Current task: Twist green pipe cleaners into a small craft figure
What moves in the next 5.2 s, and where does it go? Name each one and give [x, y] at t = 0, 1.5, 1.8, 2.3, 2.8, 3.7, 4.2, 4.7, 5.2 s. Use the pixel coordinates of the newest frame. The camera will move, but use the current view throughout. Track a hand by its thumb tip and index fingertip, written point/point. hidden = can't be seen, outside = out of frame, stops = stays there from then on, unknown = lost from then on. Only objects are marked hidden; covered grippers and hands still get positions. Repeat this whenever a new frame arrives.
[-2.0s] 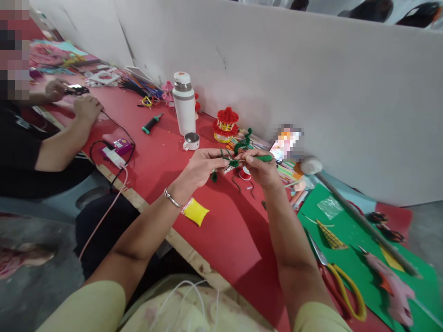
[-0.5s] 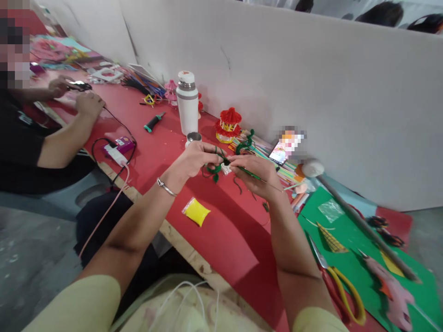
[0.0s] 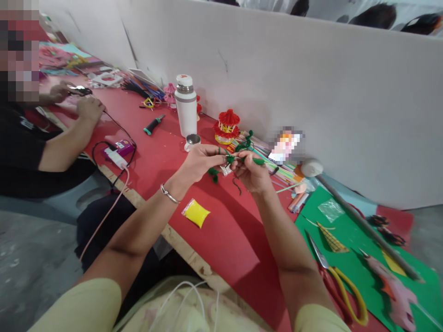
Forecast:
left hand: [231, 159]/[228, 160] [232, 163]/[232, 136] [233, 163]/[228, 134] [233, 151]/[218, 127] [239, 149]/[220, 126] [231, 159]/[232, 140] [232, 163]/[240, 143] [239, 156]/[239, 143] [226, 161]/[234, 146]
right hand: [246, 156]/[238, 157] [243, 163]/[238, 159] [236, 163]/[232, 159] [231, 158]/[229, 154] [236, 158]/[234, 151] [240, 163]/[237, 158] [248, 162]/[241, 162] [238, 160]/[237, 155] [246, 165]/[243, 159]

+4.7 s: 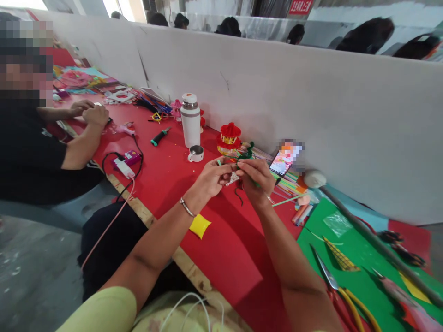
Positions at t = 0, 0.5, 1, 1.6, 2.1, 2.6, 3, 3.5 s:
green pipe cleaner craft on a thin stem: [237, 166] [233, 170] [236, 166] [245, 164] [244, 174] [242, 171] [238, 171] [234, 165]
left hand: [238, 167]/[239, 156] [226, 172]/[234, 158] [244, 167]/[239, 159] [244, 168]/[241, 161] [238, 176]/[242, 168] [236, 171]/[239, 163] [231, 170]/[235, 164] [233, 167]/[232, 162]
right hand: [238, 171]/[236, 167] [245, 177]/[243, 171] [238, 169]/[235, 164] [250, 164]/[246, 160] [257, 171]/[250, 173] [251, 170]/[246, 171] [245, 172]/[240, 173] [235, 177]/[233, 172]

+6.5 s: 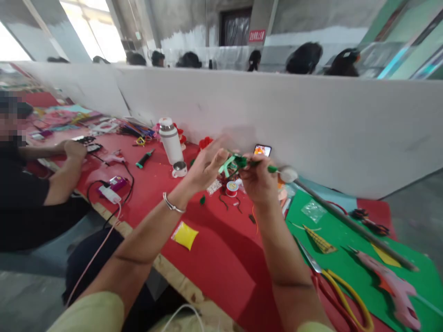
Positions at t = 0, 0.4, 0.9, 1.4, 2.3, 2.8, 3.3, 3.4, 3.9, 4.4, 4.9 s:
green pipe cleaner craft on a thin stem: [241, 162] [228, 162] [224, 162] [225, 162] [222, 160] [222, 160] [217, 162] [218, 163] [221, 160] [217, 163] [217, 167]
left hand: [226, 147]/[235, 144] [224, 155]/[226, 146] [223, 162]/[222, 151] [224, 163]/[224, 154] [219, 157]/[219, 149] [221, 159]/[222, 152] [216, 163]/[219, 156] [215, 164]/[218, 157] [221, 163]/[222, 153] [215, 164]/[220, 158] [214, 169]/[218, 164]
right hand: [264, 159]/[251, 160] [239, 162]/[234, 162] [228, 163]/[228, 161] [232, 161]/[229, 161] [226, 166]/[225, 160] [223, 169]/[223, 162] [226, 171]/[224, 165] [227, 171]/[224, 165] [225, 166]/[223, 162] [226, 170]/[224, 164] [229, 172]/[227, 170]

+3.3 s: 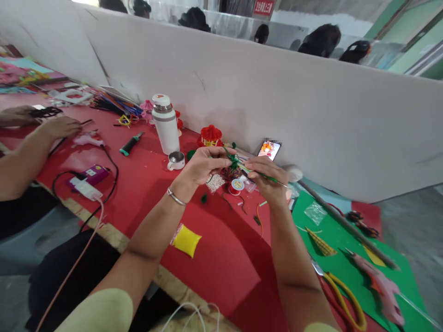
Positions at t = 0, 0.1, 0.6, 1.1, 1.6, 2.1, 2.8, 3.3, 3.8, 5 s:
green pipe cleaner craft on a thin stem: [236, 163] [236, 164] [239, 160] [235, 164] [235, 169] [246, 164] [246, 167] [240, 169] [239, 167] [236, 162]
left hand: [234, 164]/[236, 154] [232, 165]/[235, 155] [237, 163]/[240, 151] [233, 165]/[237, 157] [229, 170]/[235, 165] [245, 164]/[245, 163] [241, 167]/[243, 161] [235, 164]/[241, 166] [231, 162]/[235, 167] [228, 160]/[236, 160]
right hand: [246, 175]/[247, 168] [248, 175]/[247, 169] [244, 167]/[241, 162] [247, 174]/[245, 166] [252, 177]/[248, 174] [248, 165]/[246, 160] [254, 163]/[248, 161] [253, 170]/[248, 169] [249, 169]/[244, 168] [244, 167]/[238, 169]

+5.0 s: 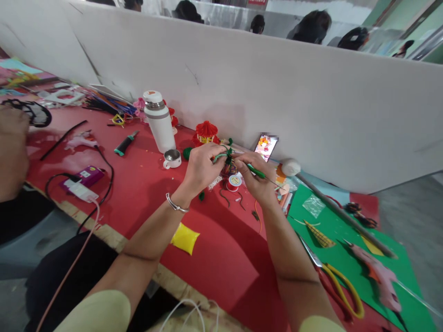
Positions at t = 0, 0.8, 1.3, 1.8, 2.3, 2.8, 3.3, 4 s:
left hand: [223, 156]/[231, 155] [232, 152]/[232, 148] [232, 153]/[230, 136] [232, 147]/[227, 140] [229, 154]/[226, 132] [226, 153]/[227, 134] [226, 153]/[227, 135] [231, 156]/[230, 135]
right hand: [238, 162]/[233, 165] [232, 167]/[228, 161] [235, 164]/[231, 159] [232, 167]/[228, 161] [231, 166]/[228, 161] [241, 161]/[237, 160] [236, 165]/[231, 164] [252, 159]/[244, 158]

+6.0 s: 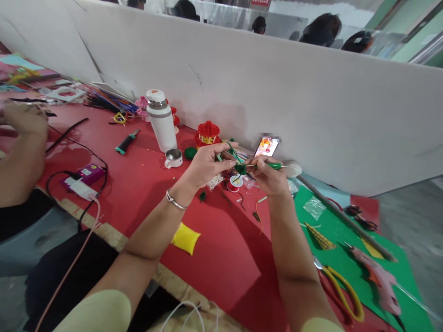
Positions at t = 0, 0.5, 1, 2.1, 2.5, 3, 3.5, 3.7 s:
green pipe cleaner craft on a thin stem: [242, 167] [241, 165] [239, 163] [237, 157] [234, 160] stops
left hand: [238, 164]/[241, 148] [234, 161]/[239, 147] [230, 160]/[236, 142] [231, 155]/[231, 139] [226, 156]/[230, 140] [231, 157]/[232, 142] stops
right hand: [257, 162]/[253, 164] [256, 162]/[251, 163] [250, 162]/[246, 162] [250, 155]/[244, 156] [241, 161]/[236, 160] [251, 155]/[245, 159] [242, 168]/[238, 167] [242, 167]/[238, 166]

